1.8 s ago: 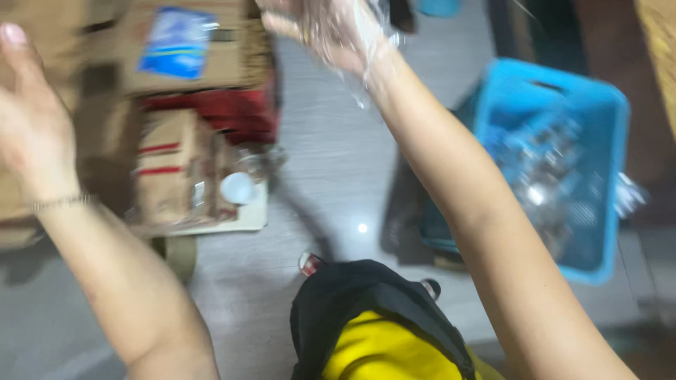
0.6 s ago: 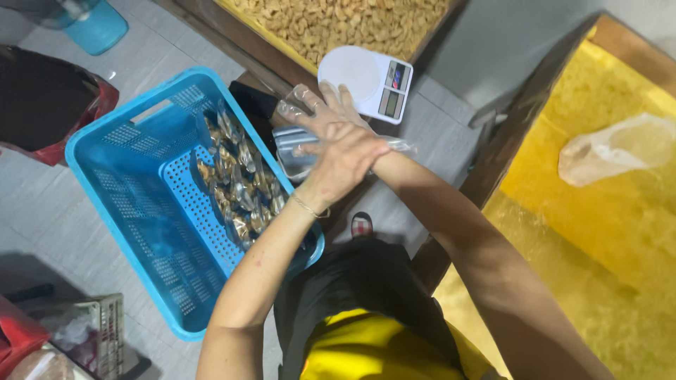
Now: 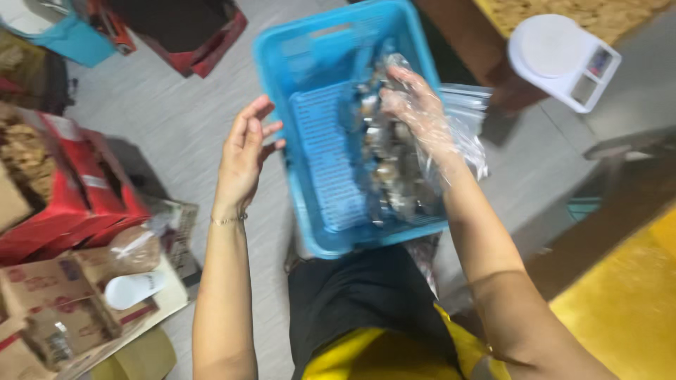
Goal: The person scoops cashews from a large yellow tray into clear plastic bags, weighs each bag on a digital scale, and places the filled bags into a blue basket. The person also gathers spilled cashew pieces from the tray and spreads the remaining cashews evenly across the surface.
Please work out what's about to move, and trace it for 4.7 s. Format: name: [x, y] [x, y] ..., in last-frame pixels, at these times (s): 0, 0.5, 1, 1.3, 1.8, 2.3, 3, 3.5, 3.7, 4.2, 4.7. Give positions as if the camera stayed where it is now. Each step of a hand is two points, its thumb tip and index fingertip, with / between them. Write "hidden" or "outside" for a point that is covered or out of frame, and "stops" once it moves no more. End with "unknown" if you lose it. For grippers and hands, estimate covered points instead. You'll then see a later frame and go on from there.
pile of golden cashew pieces: [591, 13] [591, 13] [591, 13] [591, 13] [591, 13] outside outside outside outside outside outside
left hand: [254, 122]/[265, 102] [118, 83]/[142, 68] outside outside outside outside outside outside outside outside outside
right hand: [385, 101]/[391, 70] [327, 81]/[346, 62] outside outside outside outside outside outside outside outside outside

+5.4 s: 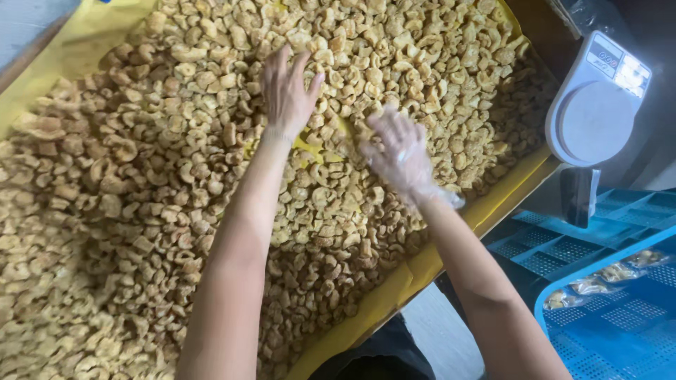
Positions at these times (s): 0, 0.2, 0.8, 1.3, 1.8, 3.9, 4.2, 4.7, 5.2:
pile of golden cashew pieces: [301, 174] [309, 160] [294, 161] [274, 179] [262, 174] [253, 228] [242, 235] [221, 227] [216, 210]
left hand: [326, 68]/[308, 48] [355, 77]/[333, 36] [348, 105]/[325, 65] [253, 152]/[237, 133] [217, 190]/[204, 172] [226, 238]/[214, 218] [206, 262]/[193, 241] [168, 282]/[155, 262] [145, 277]/[133, 257]
right hand: [360, 145]/[367, 116] [363, 109]/[376, 79] [349, 133]/[354, 99] [294, 171]/[281, 148] [361, 27]/outside [305, 345]/[265, 315] [306, 281]/[284, 265] [187, 280]/[164, 249] [101, 245]/[84, 212]

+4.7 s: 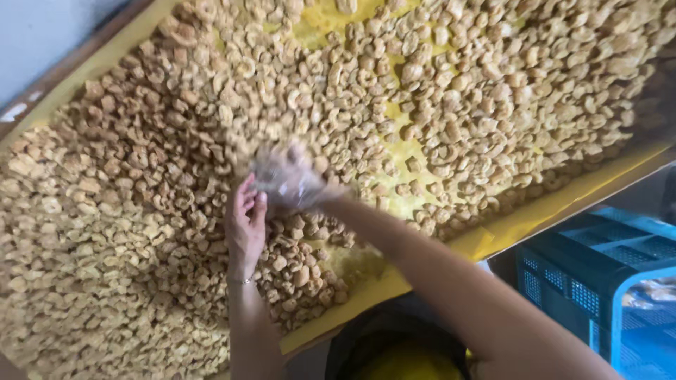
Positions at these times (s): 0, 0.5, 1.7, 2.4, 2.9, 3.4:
pile of golden cashew pieces: [306, 158] [309, 141] [324, 161] [303, 177] [270, 200] [216, 236]
left hand: [260, 195]/[250, 176] [244, 185]/[235, 167] [278, 214]/[273, 194] [250, 261]/[237, 246] [215, 248]/[185, 235] [200, 257]/[169, 245]
right hand: [270, 201]/[253, 169] [210, 150]/[197, 119] [438, 134]/[468, 107] [287, 257]/[271, 238] [235, 331]/[227, 294] [214, 278]/[215, 238]

